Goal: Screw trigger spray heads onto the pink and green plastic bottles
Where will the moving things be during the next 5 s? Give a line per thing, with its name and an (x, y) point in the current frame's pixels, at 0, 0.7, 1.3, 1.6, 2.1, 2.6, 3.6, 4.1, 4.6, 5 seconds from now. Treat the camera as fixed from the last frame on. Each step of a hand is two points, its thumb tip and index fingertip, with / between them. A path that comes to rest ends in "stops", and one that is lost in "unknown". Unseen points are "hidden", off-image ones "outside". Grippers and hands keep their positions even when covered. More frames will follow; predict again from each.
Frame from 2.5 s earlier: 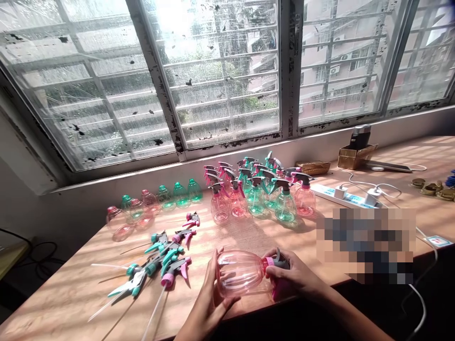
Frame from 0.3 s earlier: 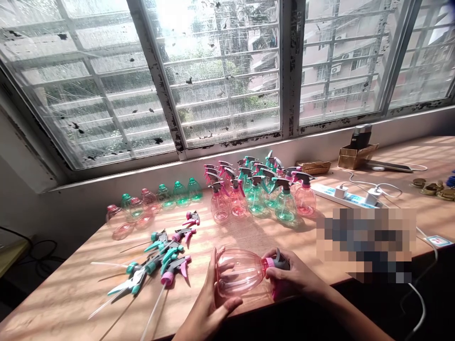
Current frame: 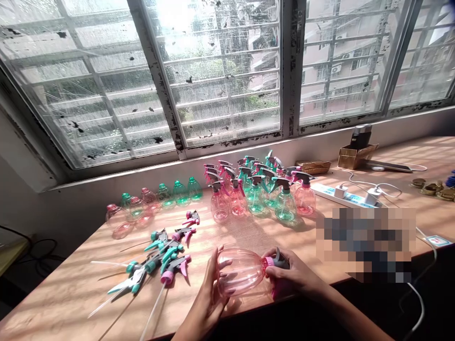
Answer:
left hand: (230, 289)/(216, 248) (237, 299)/(217, 249) (231, 290)/(216, 248) (235, 293)/(215, 248) (233, 292)/(215, 249) (233, 292)/(216, 249) (234, 292)/(216, 248) (232, 290)/(215, 249) (232, 291)/(214, 249) (233, 294)/(217, 250)

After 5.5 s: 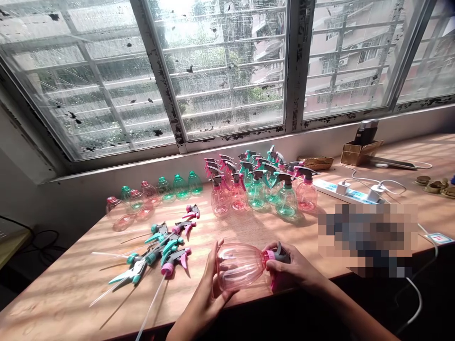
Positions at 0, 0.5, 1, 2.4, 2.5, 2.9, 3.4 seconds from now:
left hand: (234, 287)/(217, 243) (233, 286)/(216, 242) (235, 289)/(217, 243) (239, 295)/(219, 243) (237, 289)/(222, 244) stops

